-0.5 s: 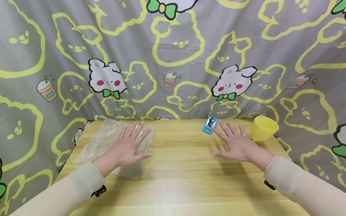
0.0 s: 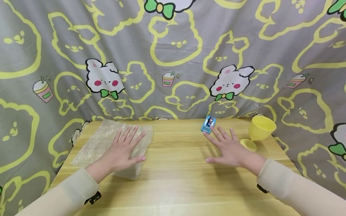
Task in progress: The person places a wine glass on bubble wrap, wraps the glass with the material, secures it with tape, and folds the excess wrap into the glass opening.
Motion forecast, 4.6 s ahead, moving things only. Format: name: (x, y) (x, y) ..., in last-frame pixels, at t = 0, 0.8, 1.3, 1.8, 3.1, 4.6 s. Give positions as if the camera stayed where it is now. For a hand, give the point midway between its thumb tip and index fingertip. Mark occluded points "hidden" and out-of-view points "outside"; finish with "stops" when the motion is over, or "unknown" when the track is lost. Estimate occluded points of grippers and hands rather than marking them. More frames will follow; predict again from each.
left hand: (144, 146) (143, 153) (141, 156) (136, 158) (124, 153) (113, 148)

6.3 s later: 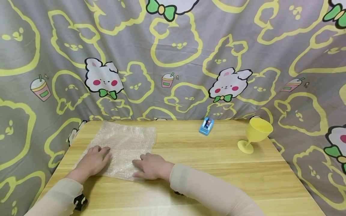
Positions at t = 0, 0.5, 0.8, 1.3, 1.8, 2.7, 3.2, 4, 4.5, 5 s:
clear bubble wrap sheet: (122, 149) (125, 151) (128, 152) (133, 153) (137, 155) (146, 157) (152, 157) (165, 156) (170, 156) (173, 157)
left hand: (109, 152) (106, 155) (109, 157) (115, 160) (120, 162) (131, 163) (138, 164) (150, 163) (156, 163) (159, 162)
right hand: (132, 170) (141, 171) (145, 169) (148, 168) (154, 168) (162, 164) (170, 164) (181, 162) (186, 163) (189, 163)

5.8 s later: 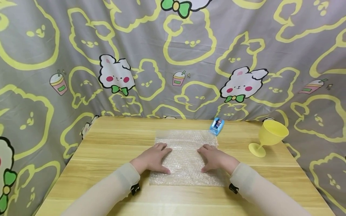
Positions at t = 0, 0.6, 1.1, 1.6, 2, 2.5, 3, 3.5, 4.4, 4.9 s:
left hand: (171, 161) (170, 162) (169, 164) (167, 163) (167, 163) (166, 163) (165, 162) (163, 164) stops
right hand: (200, 162) (202, 161) (203, 161) (205, 161) (206, 162) (206, 164) (207, 165) (207, 165) (214, 161) (238, 142)

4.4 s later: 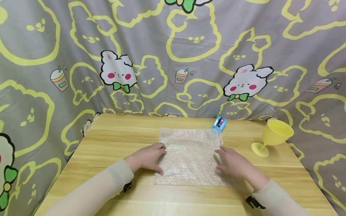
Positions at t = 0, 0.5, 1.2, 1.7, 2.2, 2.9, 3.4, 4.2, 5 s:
right hand: (217, 160) (241, 141) (276, 130) (282, 130) (286, 129) (281, 133) (271, 136) (263, 145) (261, 145)

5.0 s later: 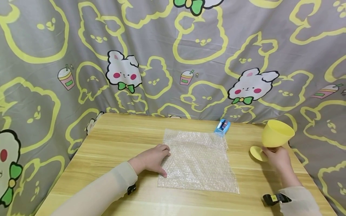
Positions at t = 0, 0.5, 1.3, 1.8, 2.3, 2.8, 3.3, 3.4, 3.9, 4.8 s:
yellow plastic wine glass: (272, 139) (272, 135) (260, 131) (246, 133) (235, 134) (222, 135) (206, 140) (204, 140) (195, 142) (182, 146)
right hand: (266, 149) (264, 144) (251, 141) (240, 143) (229, 146) (217, 148) (203, 152) (201, 154) (194, 156) (181, 159)

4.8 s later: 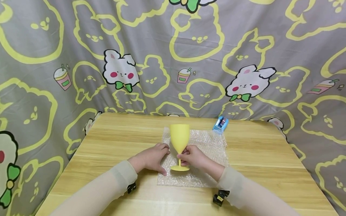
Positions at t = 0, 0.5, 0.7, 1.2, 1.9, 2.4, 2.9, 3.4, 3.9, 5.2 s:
left hand: (168, 164) (169, 165) (169, 165) (170, 163) (170, 163) (169, 164) (170, 164) (170, 164) (168, 156) (166, 142)
right hand: (179, 157) (174, 160) (174, 160) (173, 161) (173, 159) (173, 160) stops

